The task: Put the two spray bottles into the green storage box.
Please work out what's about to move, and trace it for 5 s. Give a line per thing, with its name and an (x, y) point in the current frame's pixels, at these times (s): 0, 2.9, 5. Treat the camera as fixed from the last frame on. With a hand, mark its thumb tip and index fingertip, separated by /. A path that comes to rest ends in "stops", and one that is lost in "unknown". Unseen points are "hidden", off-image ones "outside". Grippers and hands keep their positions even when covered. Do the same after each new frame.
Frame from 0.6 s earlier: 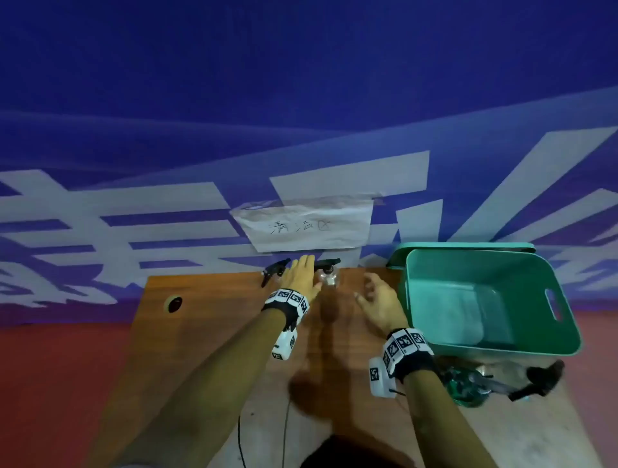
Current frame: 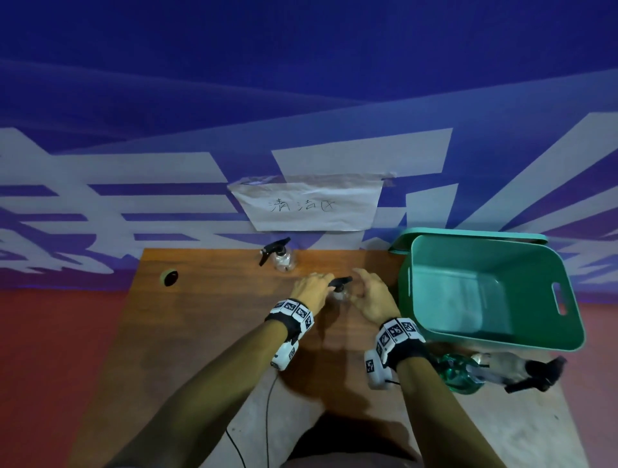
small clear spray bottle with black trigger: (339, 289) (333, 319) hidden
left hand: (329, 285)/(331, 281) (335, 338)/(331, 324) (292, 306)/(287, 289)
right hand: (349, 297)/(352, 271) (342, 318)/(343, 313) (291, 265)/(291, 260)

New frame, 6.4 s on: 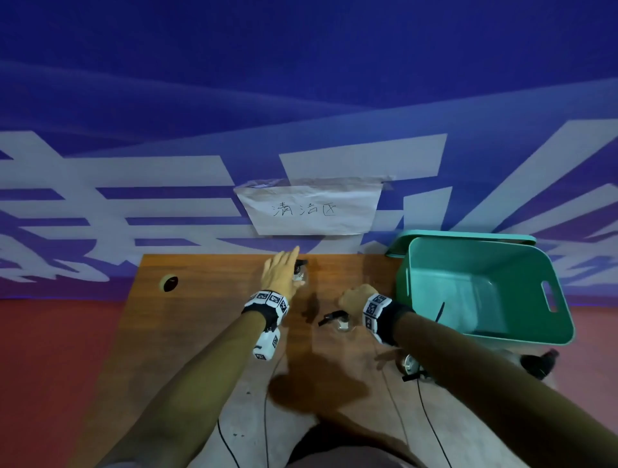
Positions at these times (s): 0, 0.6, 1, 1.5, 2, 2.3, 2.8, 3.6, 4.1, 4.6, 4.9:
small clear spray bottle with black trigger: (341, 321) (337, 306) (379, 284) (518, 303) (557, 321) (544, 314) (498, 314) (472, 315) (468, 306) (461, 301) (460, 301)
small clear spray bottle with black trigger: (299, 273) (305, 284) (349, 269) (456, 287) (491, 306) (473, 307) (451, 314) (447, 294) (446, 303) stops
left hand: (303, 284)/(295, 246) (296, 289)/(300, 282) (342, 272)/(344, 261) (464, 283)/(461, 275) (502, 303)/(495, 297) (486, 307)/(481, 297) (451, 311)/(453, 307) (457, 286)/(456, 280) (443, 293)/(444, 289) (439, 294)/(438, 290) (441, 294)/(438, 291)
right hand: (344, 320)/(345, 308) (342, 303)/(350, 298) (390, 283)/(398, 284) (550, 290)/(551, 293) (597, 307)/(593, 307) (580, 306)/(584, 312) (512, 307)/(507, 301) (485, 308)/(479, 310) (484, 294)/(478, 297) (474, 290)/(475, 296) (471, 294)/(472, 302)

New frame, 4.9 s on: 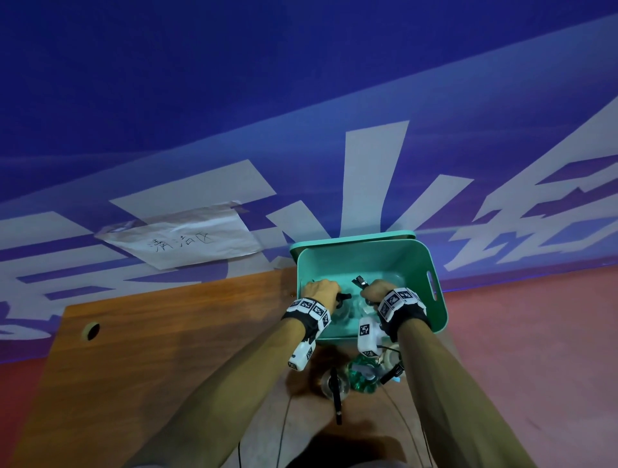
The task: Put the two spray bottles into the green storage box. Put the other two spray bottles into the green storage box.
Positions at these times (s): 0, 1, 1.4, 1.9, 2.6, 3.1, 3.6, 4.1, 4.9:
round clear spray bottle with black trigger: (334, 386) (334, 386) (334, 386) (337, 385) (333, 381) (331, 383) (320, 387) (301, 363) (181, 336)
tall clear spray bottle with black trigger: (392, 363) (392, 363) (392, 363) (400, 366) (399, 372) (401, 371) (424, 367) (386, 349) (238, 308)
left hand: (336, 300)/(335, 297) (341, 285)/(340, 267) (351, 330)/(348, 329) (346, 397)/(328, 398) (328, 390)/(320, 379) (328, 398)/(333, 372) (326, 385)/(326, 374) (299, 351)/(300, 349) (162, 327)/(171, 320)
right hand: (364, 295)/(368, 302) (387, 258)/(391, 252) (408, 299)/(409, 296) (418, 353)/(406, 341) (404, 367)/(410, 364) (407, 373)/(403, 362) (423, 359)/(434, 356) (372, 333)/(382, 337) (213, 288)/(217, 296)

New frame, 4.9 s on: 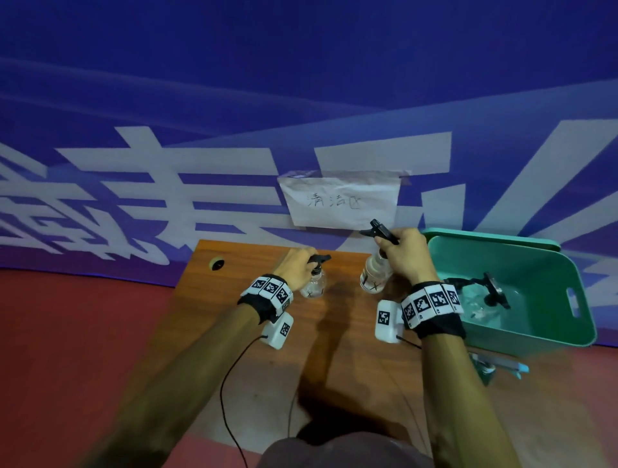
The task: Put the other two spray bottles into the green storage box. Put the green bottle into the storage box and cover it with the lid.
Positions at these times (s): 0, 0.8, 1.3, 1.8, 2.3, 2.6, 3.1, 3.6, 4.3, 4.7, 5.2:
round clear spray bottle with black trigger: (313, 280) (318, 261) (315, 254) (316, 256) (316, 255) (317, 254) (311, 252) stops
tall clear spray bottle with black trigger: (377, 266) (353, 256) (347, 248) stops
green spray bottle: (485, 368) (485, 368) (485, 368) (485, 368) (485, 368) (485, 368) (485, 368) (485, 368) (462, 373) (409, 349) (370, 297)
left hand: (313, 264)/(320, 260) (312, 242)/(313, 242) (308, 235)/(312, 235) (311, 237)/(314, 237) (310, 236)/(312, 236) (311, 235)/(312, 229) (396, 253)/(393, 255) (480, 364)/(479, 349) (463, 359)/(460, 356) (405, 333)/(403, 333) (359, 279)/(361, 279)
right hand: (377, 238)/(378, 245) (351, 234)/(350, 237) (340, 224)/(338, 223) (346, 227)/(343, 219) (355, 229)/(359, 222) (372, 232)/(377, 225) (455, 272)/(457, 273) (497, 358)/(507, 353) (472, 360)/(481, 365) (415, 335)/(426, 340) (373, 279)/(376, 283)

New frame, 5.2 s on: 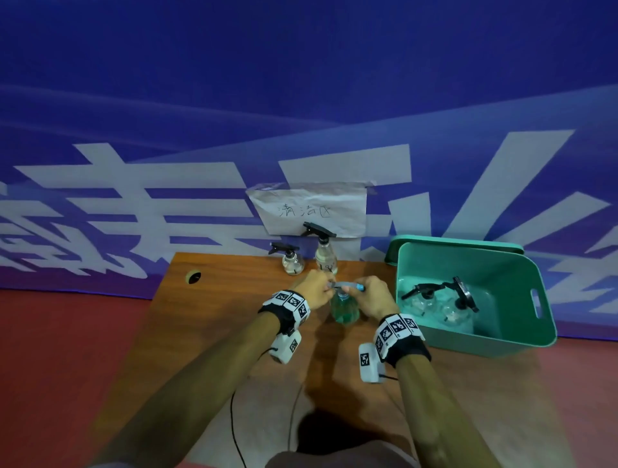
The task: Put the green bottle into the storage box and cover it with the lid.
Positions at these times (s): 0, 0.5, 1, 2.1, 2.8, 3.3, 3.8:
green spray bottle: (345, 306) (347, 276) (345, 261) (337, 259) (336, 258) stops
left hand: (331, 289)/(333, 290) (327, 262)/(316, 254) (331, 261)/(318, 251) (317, 257)/(304, 255) (315, 258)/(303, 255) (318, 258)/(307, 252) (325, 269)/(322, 270)
right hand: (344, 289)/(349, 293) (348, 259)/(355, 267) (351, 247)/(354, 256) (343, 245)/(346, 249) (344, 246)/(344, 246) (342, 246)/(351, 241) (342, 247)/(342, 235)

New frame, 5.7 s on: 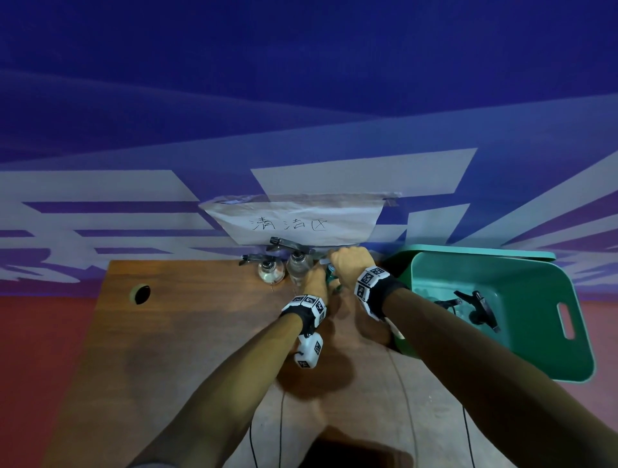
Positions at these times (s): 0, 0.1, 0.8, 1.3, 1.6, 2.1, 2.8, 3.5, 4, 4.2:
green spray bottle: hidden (331, 275) (324, 263) stops
green storage box lid: (470, 250) (470, 250) (475, 248) (491, 236) (507, 251) (507, 284) (487, 304) (490, 291) (480, 301) (483, 302)

